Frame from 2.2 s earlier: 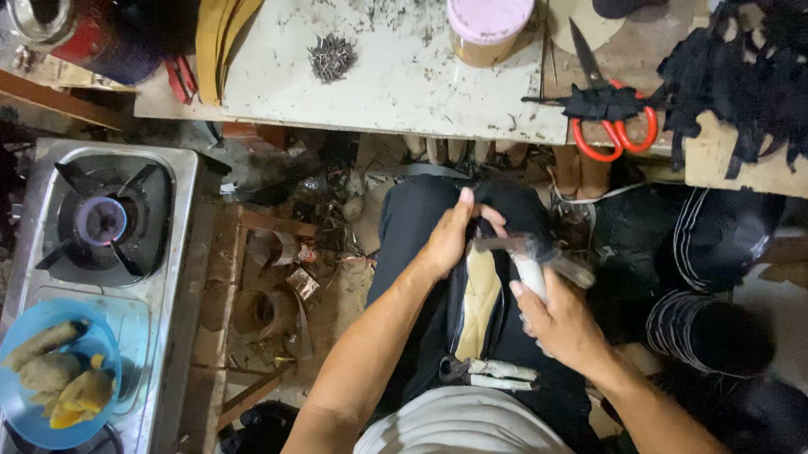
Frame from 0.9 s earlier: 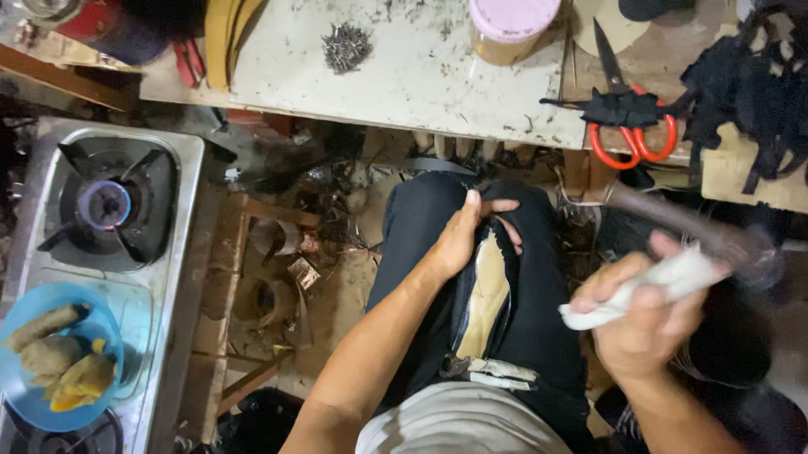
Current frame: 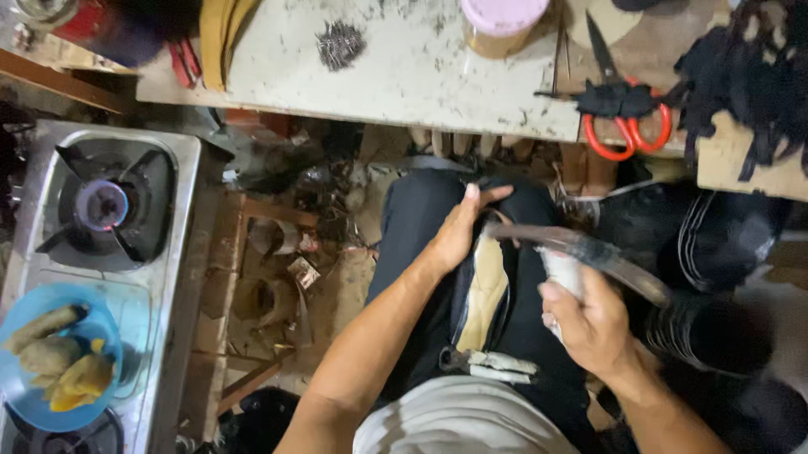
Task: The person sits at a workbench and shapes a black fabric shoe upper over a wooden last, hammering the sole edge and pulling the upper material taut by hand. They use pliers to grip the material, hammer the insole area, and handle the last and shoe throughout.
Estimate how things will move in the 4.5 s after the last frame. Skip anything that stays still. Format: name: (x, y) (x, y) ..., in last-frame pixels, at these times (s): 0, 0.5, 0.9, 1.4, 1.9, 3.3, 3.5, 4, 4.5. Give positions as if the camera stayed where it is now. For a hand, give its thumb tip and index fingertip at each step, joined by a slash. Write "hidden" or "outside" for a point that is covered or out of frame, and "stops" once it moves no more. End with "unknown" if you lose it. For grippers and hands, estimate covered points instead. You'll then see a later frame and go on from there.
black shoe upper on a wooden last: (484, 288) (468, 304) (457, 313) (481, 279) (478, 282) (506, 288) (498, 283) (482, 295) (495, 342)
hammer with white wrapped handle: (563, 270) (616, 280) (555, 297) (599, 302) (556, 269) (547, 123) stops
left hand: (471, 184)/(509, 189) (458, 257)/(463, 254) (439, 273)/(451, 262) (472, 185)/(499, 205) (469, 192)/(497, 209) (424, 185)/(475, 180) (425, 185)/(487, 171) (421, 189)/(475, 200) (462, 329)/(475, 240)
right hand: (539, 286)/(539, 261) (593, 302)/(583, 271) (545, 311)/(539, 281) (580, 311)/(581, 288) (544, 281)/(551, 261) (557, 364)/(524, 309) (505, 356)/(531, 299) (485, 376)/(526, 330) (497, 348)/(507, 259)

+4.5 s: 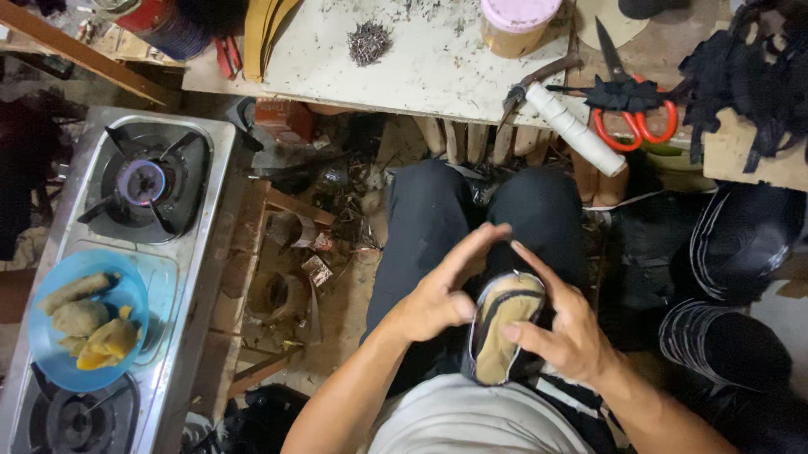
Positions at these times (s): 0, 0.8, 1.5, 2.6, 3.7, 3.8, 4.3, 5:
black shoe upper on a wooden last: (505, 322) (513, 311) (519, 305) (492, 298) (501, 307) (493, 298) (495, 301) (485, 292)
pliers with white wrapped handles: (563, 392) (563, 392) (563, 392) (540, 385) (546, 306) (544, 302) (557, 297) (596, 273)
left hand: (473, 303)/(488, 224) (515, 337)/(520, 240) (518, 323)/(533, 248) (507, 274)/(500, 215) (506, 266)/(507, 225) (493, 256)/(494, 218) (499, 266)/(492, 221) (481, 251)/(477, 214)
right hand: (507, 329)/(518, 246) (530, 328)/(527, 261) (528, 316)/(529, 264) (541, 402)/(545, 357) (534, 315)/(529, 309) (533, 313)/(528, 307) (548, 307)/(541, 310) (589, 296)/(593, 287)

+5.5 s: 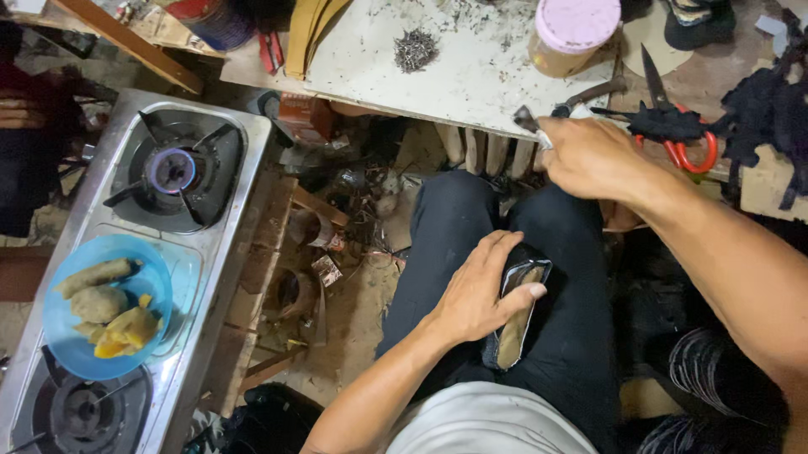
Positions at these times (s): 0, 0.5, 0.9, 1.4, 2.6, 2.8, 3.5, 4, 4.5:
black shoe upper on a wooden last: (518, 313) (516, 318) (554, 310) (567, 310) (533, 313) (548, 302) (517, 297) (515, 305) (501, 312)
pliers with white wrapped handles: (543, 136) (583, 319) (614, 351) (632, 351) (589, 335) (603, 334) (602, 326) (579, 279) (559, 306)
left hand: (532, 289)/(514, 234) (524, 289)/(513, 236) (557, 326)/(555, 260) (566, 333)/(568, 268) (543, 308)/(546, 250) (553, 320)/(563, 260) (522, 263)/(528, 213) (523, 252)/(521, 210) (510, 262)/(504, 219)
right hand: (550, 164)/(547, 150) (583, 329)/(559, 319) (611, 362)/(593, 360) (628, 365)/(638, 374) (582, 341)/(565, 329) (598, 346)/(574, 333) (601, 332)/(585, 319) (534, 288)/(565, 257) (520, 325)/(545, 284)

